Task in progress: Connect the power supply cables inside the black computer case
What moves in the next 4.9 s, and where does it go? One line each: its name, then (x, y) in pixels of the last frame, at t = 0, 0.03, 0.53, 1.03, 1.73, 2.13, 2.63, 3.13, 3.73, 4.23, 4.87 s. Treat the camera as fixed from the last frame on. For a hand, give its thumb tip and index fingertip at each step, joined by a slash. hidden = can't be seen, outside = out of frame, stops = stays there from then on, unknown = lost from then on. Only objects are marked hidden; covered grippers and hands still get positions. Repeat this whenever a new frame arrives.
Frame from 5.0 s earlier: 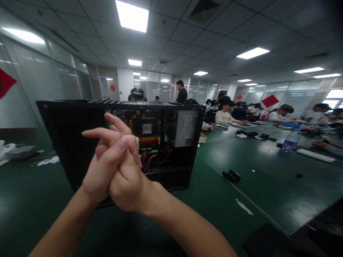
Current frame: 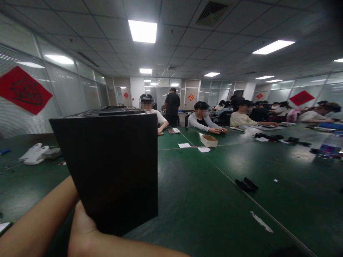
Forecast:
black computer case: hidden hidden (140, 152) (145, 141) (146, 139) (148, 137) (147, 139) (147, 138) (147, 137) (147, 137) (150, 138)

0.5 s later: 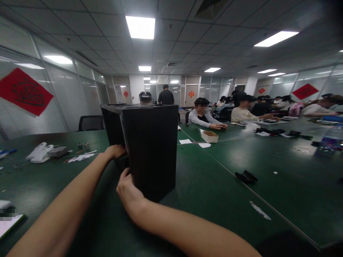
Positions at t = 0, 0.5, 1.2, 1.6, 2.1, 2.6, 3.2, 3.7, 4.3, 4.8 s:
black computer case: (140, 148) (146, 137) (146, 136) (148, 134) (148, 135) (147, 135) (147, 134) (147, 134) (150, 134) (150, 124)
right hand: (122, 188)/(121, 183) (165, 156)/(168, 154) (162, 153)/(170, 153) (163, 152)/(172, 150) (161, 153)/(172, 151) (167, 160)/(170, 153) (168, 161)/(171, 154) (168, 161)/(171, 154) (170, 162)/(173, 154) (173, 154)/(176, 145)

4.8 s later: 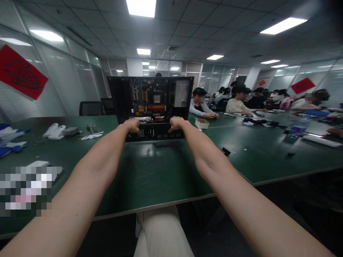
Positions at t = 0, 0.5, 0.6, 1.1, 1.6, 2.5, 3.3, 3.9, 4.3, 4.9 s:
black computer case: (152, 109) (153, 104) (153, 105) (154, 113) (154, 117) (151, 121) (149, 121) (150, 120) stops
right hand: (169, 133)/(172, 127) (171, 130)/(174, 124) (171, 131)/(174, 124) (170, 137)/(173, 131) (170, 140)/(173, 135) (166, 140)/(170, 134) (161, 135)/(165, 133) (147, 128)/(154, 133) (157, 109)/(162, 120) (157, 109)/(161, 116)

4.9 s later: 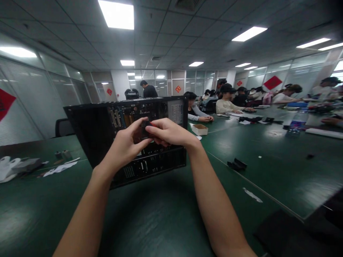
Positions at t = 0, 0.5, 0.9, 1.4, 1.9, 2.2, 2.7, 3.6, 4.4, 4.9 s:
black computer case: (133, 141) (133, 141) (133, 141) (133, 141) (135, 142) (133, 145) (128, 160) (124, 172) stops
multicolored power cable bundle: (153, 136) (150, 141) (147, 143) (147, 144) (150, 155) (150, 155) (150, 155) (150, 155) (148, 160) (145, 156)
left hand: (153, 140)/(149, 118) (144, 143)/(142, 125) (144, 143)/(143, 129) (137, 138)/(137, 133) (140, 153)/(136, 158) (139, 157)/(135, 163) (135, 177)/(130, 178) (133, 189)/(130, 181) (130, 187)/(130, 184) (133, 179)/(130, 161)
right hand: (145, 127)/(153, 137) (138, 132)/(144, 143) (139, 133)/(144, 143) (142, 127)/(143, 138) (158, 158)/(165, 153) (156, 159)/(165, 157) (159, 181)/(170, 176) (161, 189)/(171, 185) (132, 177)/(135, 175) (139, 150)/(139, 148)

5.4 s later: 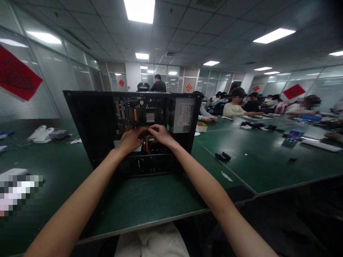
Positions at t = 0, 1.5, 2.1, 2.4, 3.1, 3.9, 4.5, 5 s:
left hand: (144, 138)/(149, 131) (134, 131)/(136, 126) (145, 140)/(148, 134) (145, 144)/(150, 138) (141, 137)/(147, 132) (143, 139)/(146, 138) stops
right hand: (148, 130)/(147, 131) (153, 127)/(151, 128) (147, 134)/(148, 134) (149, 135)/(150, 136) (148, 137)/(146, 134) (153, 143)/(153, 140) stops

